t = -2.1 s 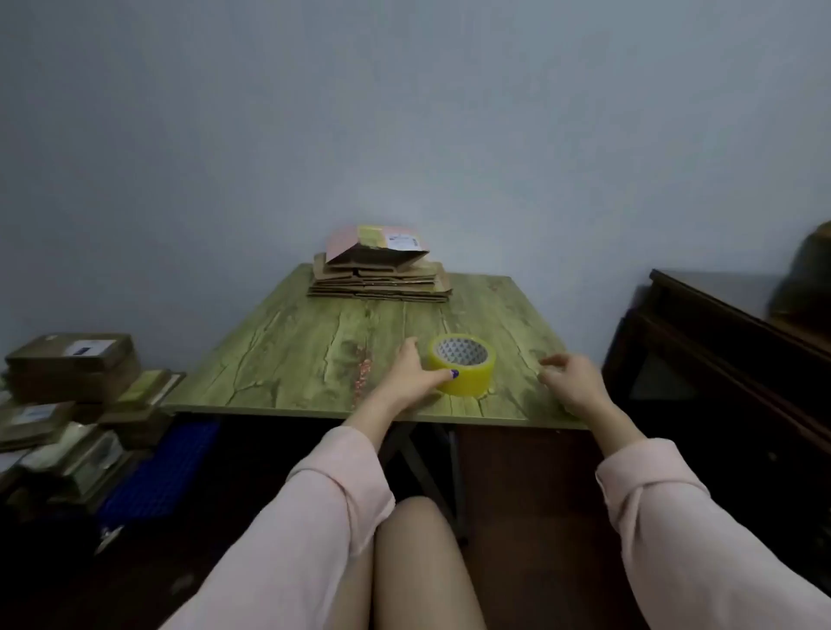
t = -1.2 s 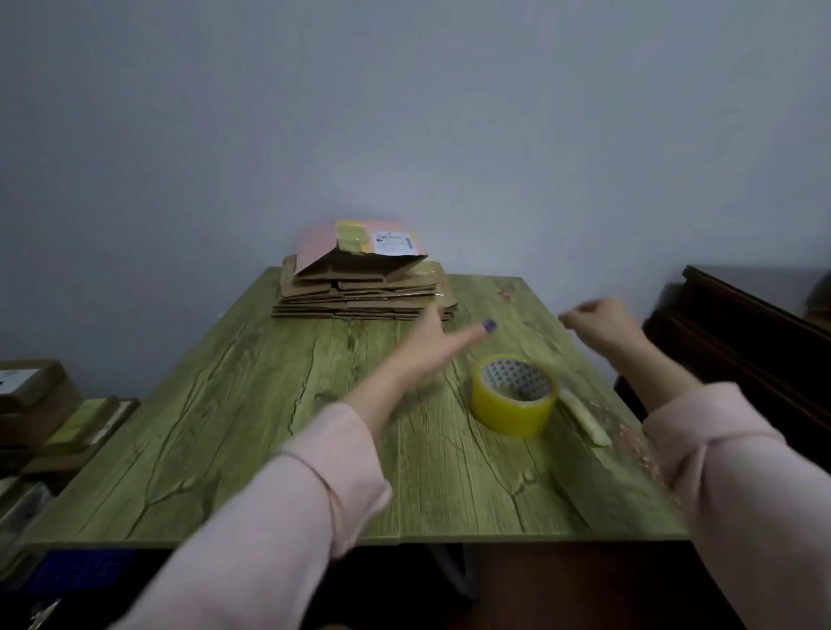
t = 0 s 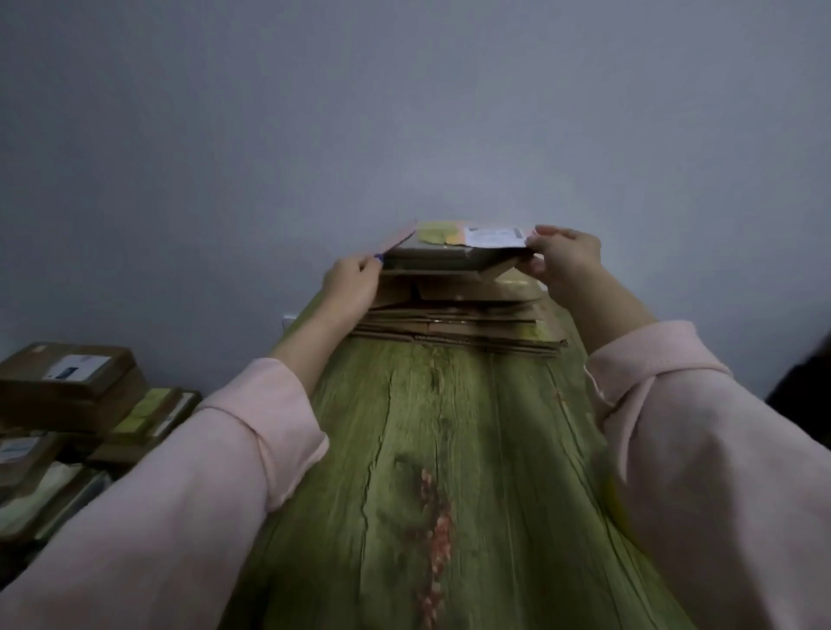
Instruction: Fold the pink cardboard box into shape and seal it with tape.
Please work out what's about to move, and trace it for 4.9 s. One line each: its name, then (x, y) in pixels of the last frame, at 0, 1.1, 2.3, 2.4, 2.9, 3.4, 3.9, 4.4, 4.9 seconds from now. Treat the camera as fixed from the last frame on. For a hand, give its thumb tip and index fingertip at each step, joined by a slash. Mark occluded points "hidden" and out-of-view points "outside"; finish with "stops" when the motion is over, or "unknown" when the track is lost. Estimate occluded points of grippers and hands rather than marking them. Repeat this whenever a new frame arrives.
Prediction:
pink cardboard box: (454, 247) (439, 554) (431, 519) (428, 520) (390, 537) (353, 538) (397, 515) (386, 516) (440, 547)
left hand: (377, 256)/(384, 279) (366, 479)/(339, 402) (393, 578)/(331, 451) (369, 544)/(330, 451) (303, 422)/(318, 429) (294, 425)/(302, 459) (310, 420)/(335, 446) (307, 418)/(342, 448) (345, 612)/(290, 483)
right hand: (525, 249)/(530, 237) (530, 487)/(531, 425) (472, 483)/(494, 436) (464, 485)/(486, 438) (410, 496)/(440, 426) (369, 501)/(405, 400) (471, 427)/(458, 461) (461, 422)/(438, 443) (561, 539)/(517, 477)

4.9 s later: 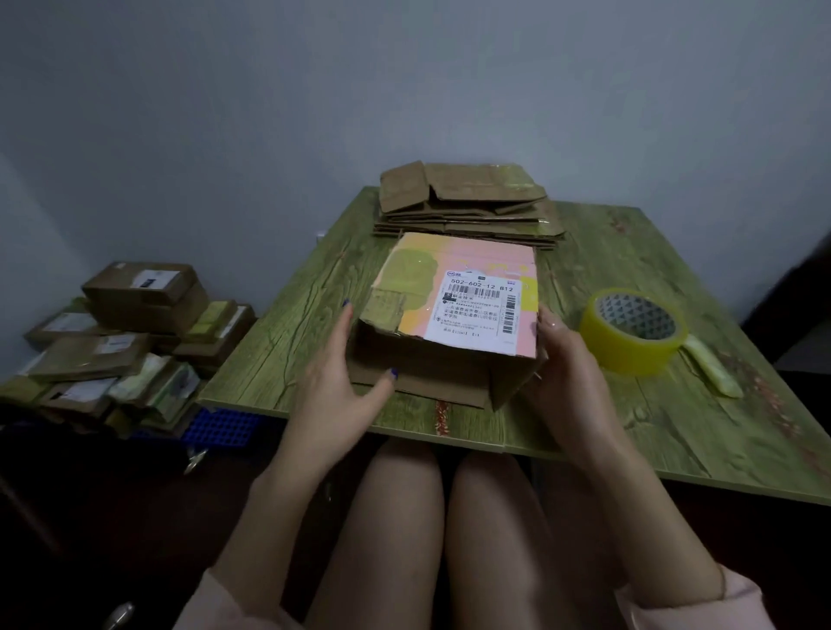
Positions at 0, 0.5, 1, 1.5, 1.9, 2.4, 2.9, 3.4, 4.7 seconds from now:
pink cardboard box: (447, 312) (417, 313) (439, 302) (413, 289) (408, 290) (437, 295) (433, 298) (431, 296) (441, 304)
left hand: (390, 367)/(351, 295) (319, 282)/(327, 263) (330, 295)/(325, 270) (398, 323)/(336, 258) (341, 294)/(335, 251) (383, 349)/(369, 301) (406, 361)/(372, 292) (364, 340)/(368, 255) (361, 334)/(375, 271)
right hand: (527, 322)/(502, 296) (545, 280)/(556, 256) (484, 310)/(522, 276) (511, 334)/(481, 322) (459, 326)/(473, 262) (477, 366)/(513, 292) (469, 358)/(518, 261) (499, 346)/(498, 260) (529, 332)/(506, 270)

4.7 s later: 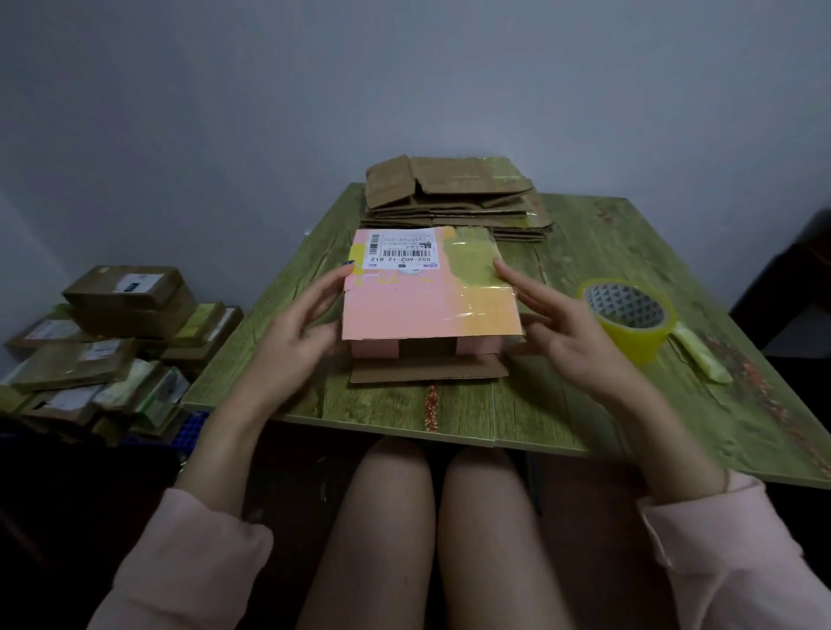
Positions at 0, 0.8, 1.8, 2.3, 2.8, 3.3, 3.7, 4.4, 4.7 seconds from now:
left hand: (347, 331)/(359, 267) (370, 314)/(360, 268) (377, 330)/(352, 267) (387, 338)/(352, 268) (388, 320)/(351, 271) (374, 316)/(347, 276) (383, 317)/(339, 267) (373, 328)/(334, 291) (370, 327)/(336, 285)
right hand: (518, 324)/(492, 262) (488, 315)/(495, 271) (461, 327)/(486, 265) (462, 329)/(508, 248) (463, 326)/(499, 262) (464, 323)/(483, 283) (476, 325)/(486, 284) (487, 316)/(500, 315) (491, 319)/(494, 321)

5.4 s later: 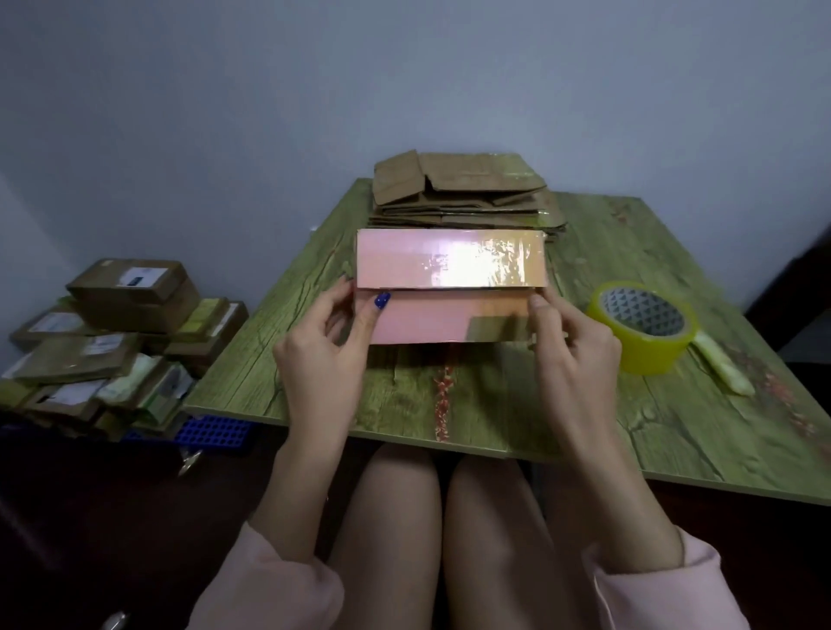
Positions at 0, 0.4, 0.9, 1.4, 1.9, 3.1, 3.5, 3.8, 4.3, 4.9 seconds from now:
pink cardboard box: (449, 286) (454, 290) (455, 294) (453, 293) (455, 294) (457, 297) (454, 299) (455, 299) (457, 258) (456, 294)
left hand: (376, 298)/(353, 275) (376, 252)/(335, 211) (358, 261)/(361, 230) (357, 255)/(369, 236) (353, 252)/(372, 304) (436, 283)/(417, 239) (432, 282)/(419, 242) (431, 281)/(414, 235) (420, 352)/(388, 336) (401, 392)/(424, 382)
right hand: (537, 290)/(513, 292) (550, 216)/(550, 224) (525, 224)/(530, 225) (523, 223)/(525, 228) (522, 235)/(516, 241) (519, 218)/(515, 203) (432, 305)/(424, 221) (457, 298)/(426, 246) (460, 231)/(450, 192) (457, 280)/(445, 234)

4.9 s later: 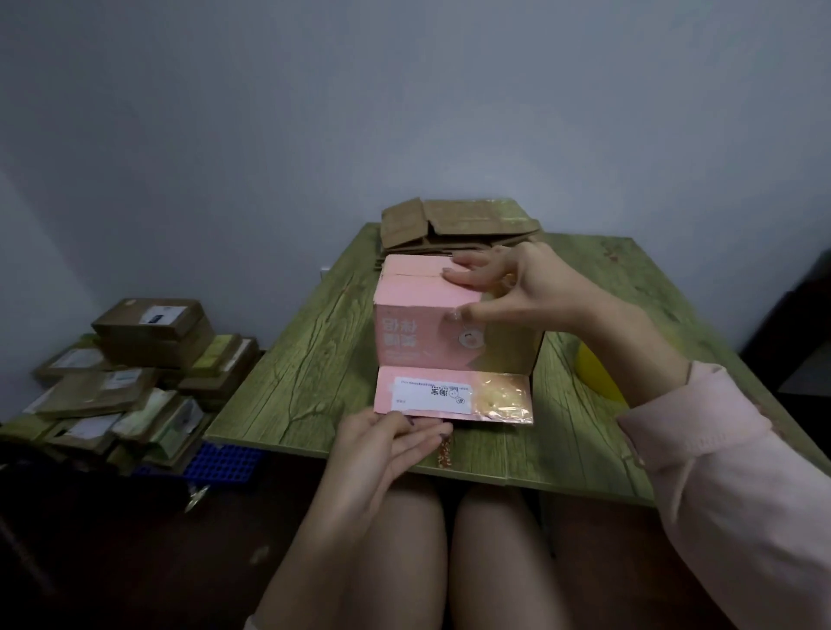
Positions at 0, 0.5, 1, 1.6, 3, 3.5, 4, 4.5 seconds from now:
pink cardboard box: (454, 331) (454, 342) (451, 335) (431, 362) (455, 347) (437, 342) stops
yellow tape roll: (613, 374) (613, 374) (613, 374) (613, 374) (624, 363) (605, 298) (625, 232) (563, 303)
left hand: (406, 422)/(427, 413) (360, 336)/(373, 359) (376, 312)/(392, 323) (358, 336)/(369, 330) (461, 321)/(428, 274) (539, 326)/(527, 289) (642, 280)/(624, 227) (488, 368)/(511, 356)
right hand: (455, 319)/(444, 278) (460, 339)/(438, 287) (471, 327)/(440, 284) (439, 352)/(420, 316) (576, 345)/(598, 317) (607, 304)/(609, 303) (667, 287)/(687, 250) (627, 231)/(572, 210)

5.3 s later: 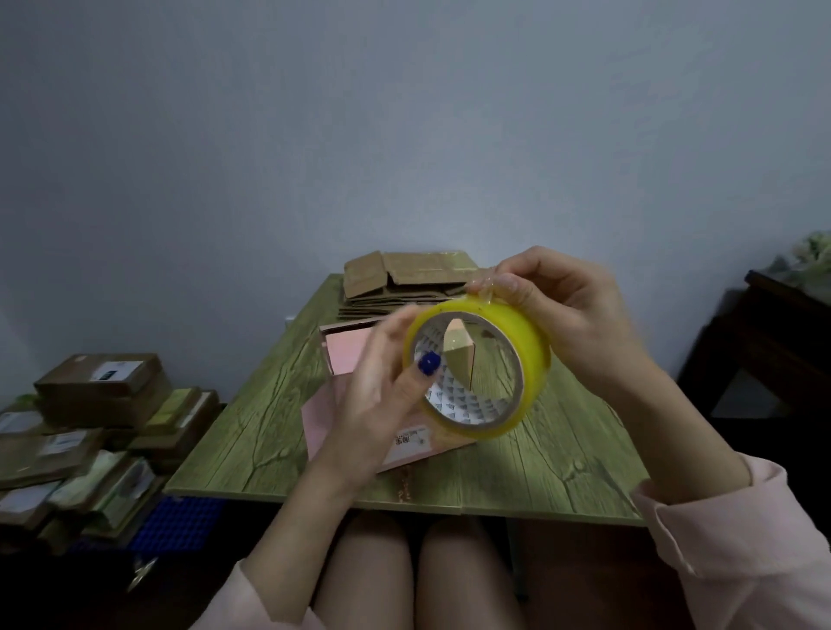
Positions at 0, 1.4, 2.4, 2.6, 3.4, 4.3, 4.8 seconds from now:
pink cardboard box: (370, 383) (370, 383) (370, 383) (370, 383) (370, 383) (384, 388) (419, 382)
yellow tape roll: (475, 366) (472, 399) (564, 559) (597, 606) (472, 426) (543, 408) (559, 435)
left hand: (450, 355)/(438, 306) (513, 413)/(474, 412) (593, 547)/(588, 527) (631, 593)/(621, 564) (444, 417)/(447, 395) (473, 357)/(432, 349) (462, 390)/(453, 363)
right hand: (491, 280)/(484, 289) (482, 303)/(479, 308) (546, 392)/(544, 392) (564, 433)/(559, 429) (484, 253)/(493, 264) (552, 288)/(560, 296) (547, 292)/(554, 298)

